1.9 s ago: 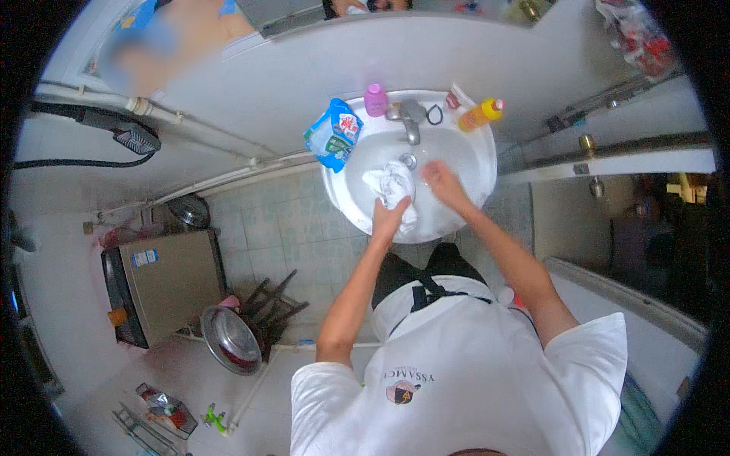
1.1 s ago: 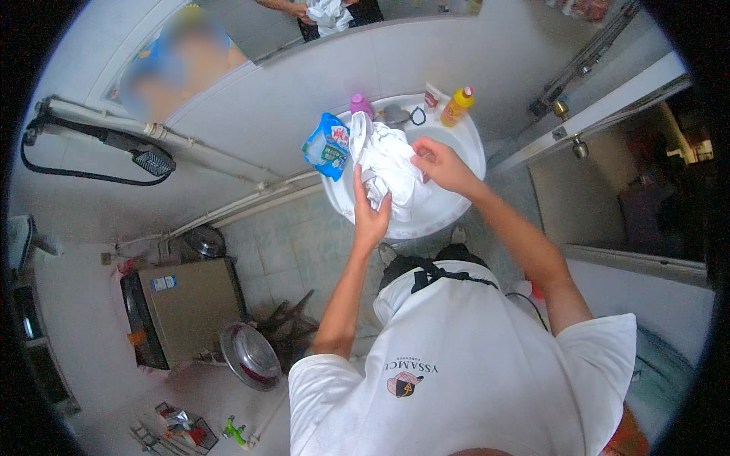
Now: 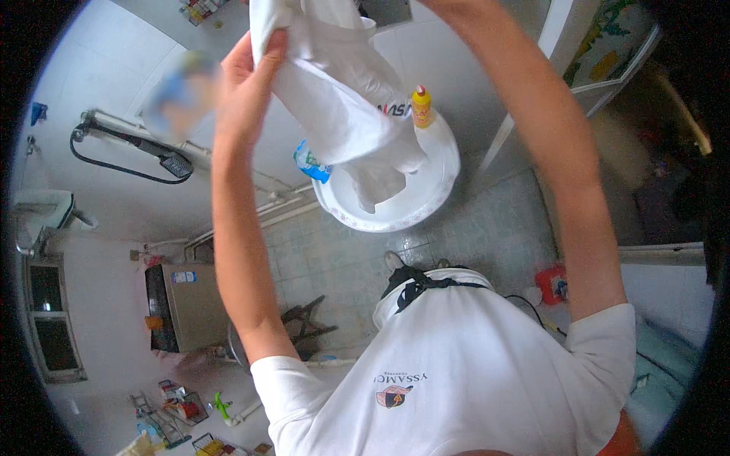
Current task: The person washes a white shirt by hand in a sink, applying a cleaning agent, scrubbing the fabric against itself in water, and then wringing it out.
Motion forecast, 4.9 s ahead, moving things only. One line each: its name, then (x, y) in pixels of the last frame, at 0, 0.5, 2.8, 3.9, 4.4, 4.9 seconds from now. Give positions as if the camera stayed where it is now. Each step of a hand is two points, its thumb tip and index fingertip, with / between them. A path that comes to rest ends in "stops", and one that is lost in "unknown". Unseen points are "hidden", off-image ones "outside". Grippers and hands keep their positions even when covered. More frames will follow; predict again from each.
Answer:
white T-shirt: (348, 97) (362, 80) (357, 144) (341, 134) (323, 134) (318, 141)
left hand: (283, 35)/(290, 30) outside (197, 126)/(189, 116) (190, 119)/(194, 116) (176, 116)/(186, 112) (178, 115)/(189, 112)

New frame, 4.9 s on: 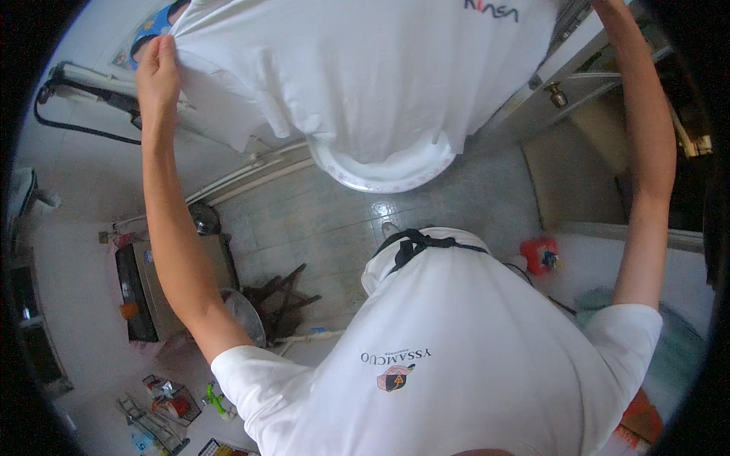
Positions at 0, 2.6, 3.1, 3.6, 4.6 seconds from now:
white T-shirt: (365, 71) (317, 32) (333, 16) (392, 15) (400, 144)

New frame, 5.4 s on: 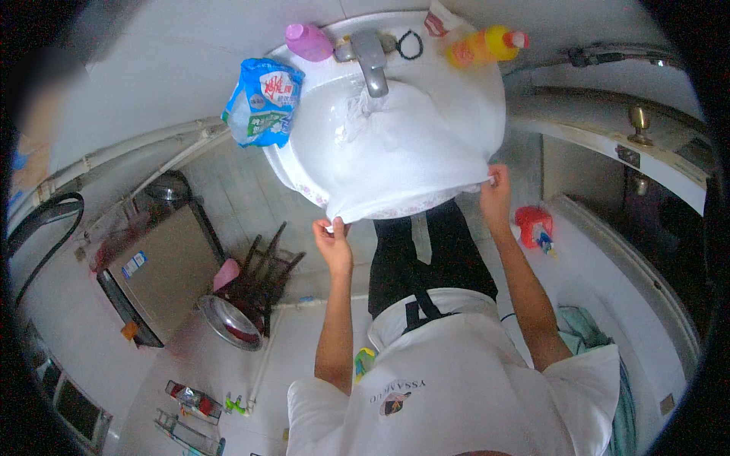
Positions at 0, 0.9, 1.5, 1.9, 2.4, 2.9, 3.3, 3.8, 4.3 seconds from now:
white T-shirt: (405, 154) (413, 161) (413, 158) (379, 249) (406, 208) (407, 180) (407, 186) (409, 189) (377, 109)
left hand: (337, 217)/(331, 223) (358, 228)/(345, 216) (180, 183)/(201, 171) (32, 207)/(47, 162) (274, 283)/(269, 275) (352, 285)/(353, 268) (341, 296)/(350, 279) (343, 300)/(349, 279) (278, 190)/(280, 159)
right hand: (481, 174)/(486, 172) (479, 205)/(481, 188) (581, 111)/(568, 92) unknown

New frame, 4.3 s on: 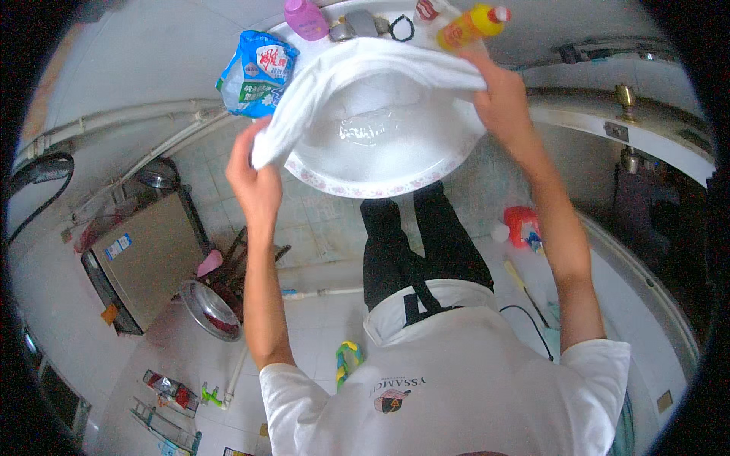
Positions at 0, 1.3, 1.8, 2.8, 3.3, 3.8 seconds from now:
white T-shirt: (365, 75) (381, 130) (375, 124) (384, 110) (369, 106) (357, 109)
yellow detergent bottle with red cap: (472, 26) (472, 26) (472, 26) (472, 26) (476, 49) (425, 135)
left hand: (263, 153)/(268, 121) (365, 129)/(335, 98) (372, 114)/(357, 100) (363, 132)/(344, 115) (401, 141)/(390, 114) (405, 166)/(393, 145)
right hand: (481, 91)/(460, 56) (392, 118)/(395, 86) (378, 106)/(379, 90) (431, 80)/(454, 60) (458, 69)/(469, 50) (427, 152)/(433, 132)

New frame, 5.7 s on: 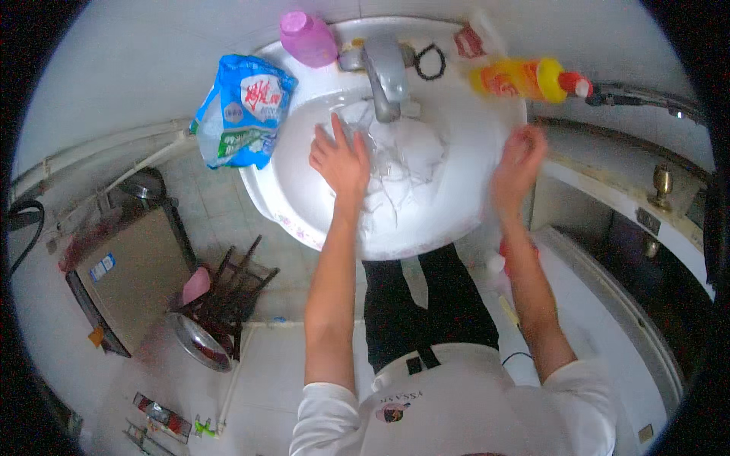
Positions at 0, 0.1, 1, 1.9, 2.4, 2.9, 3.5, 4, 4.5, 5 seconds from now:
white T-shirt: (390, 160) (391, 157) (389, 164) (387, 157) (383, 145) (390, 158) (389, 151) (387, 156) (391, 147) (387, 146)
left hand: (361, 138)/(336, 118) (362, 135)/(338, 116) (379, 144)/(362, 135) (377, 156)/(358, 139) (361, 132)/(352, 125) (365, 159)/(337, 144) (371, 124)/(366, 123) (373, 137)/(349, 124) (360, 130)/(359, 131) (339, 138)/(327, 129)
right hand: (508, 131)/(533, 116) (480, 142)/(501, 124) (388, 144)/(401, 121) (389, 156)/(409, 130) (385, 127)/(397, 122) (412, 156)/(434, 134) (386, 121)/(400, 113) (384, 143)/(406, 120) (402, 135)/(410, 127) (418, 147)/(440, 126)

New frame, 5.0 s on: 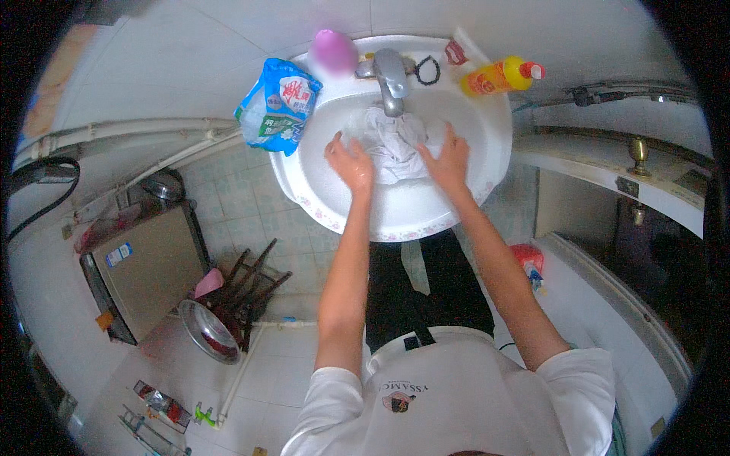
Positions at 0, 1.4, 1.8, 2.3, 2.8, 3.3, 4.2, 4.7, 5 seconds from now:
white T-shirt: (394, 146) (394, 163) (399, 160) (394, 167) (398, 159) (395, 166) (390, 168) (393, 176) (399, 178)
left hand: (353, 140)/(342, 132) (384, 132)/(368, 124) (381, 147)/(362, 147) (384, 137)/(370, 134) (369, 147)/(361, 151) (379, 144)/(358, 135) (364, 169)/(348, 156) (389, 165)/(386, 160) (395, 174)/(393, 171)
right hand: (419, 146)/(438, 128) (388, 140)/(398, 131) (411, 158)/(429, 151) (385, 141)/(397, 135) (423, 165)/(431, 158) (403, 141)/(414, 123) (412, 158)/(427, 144) (396, 137)/(406, 131) (397, 132)/(410, 128)

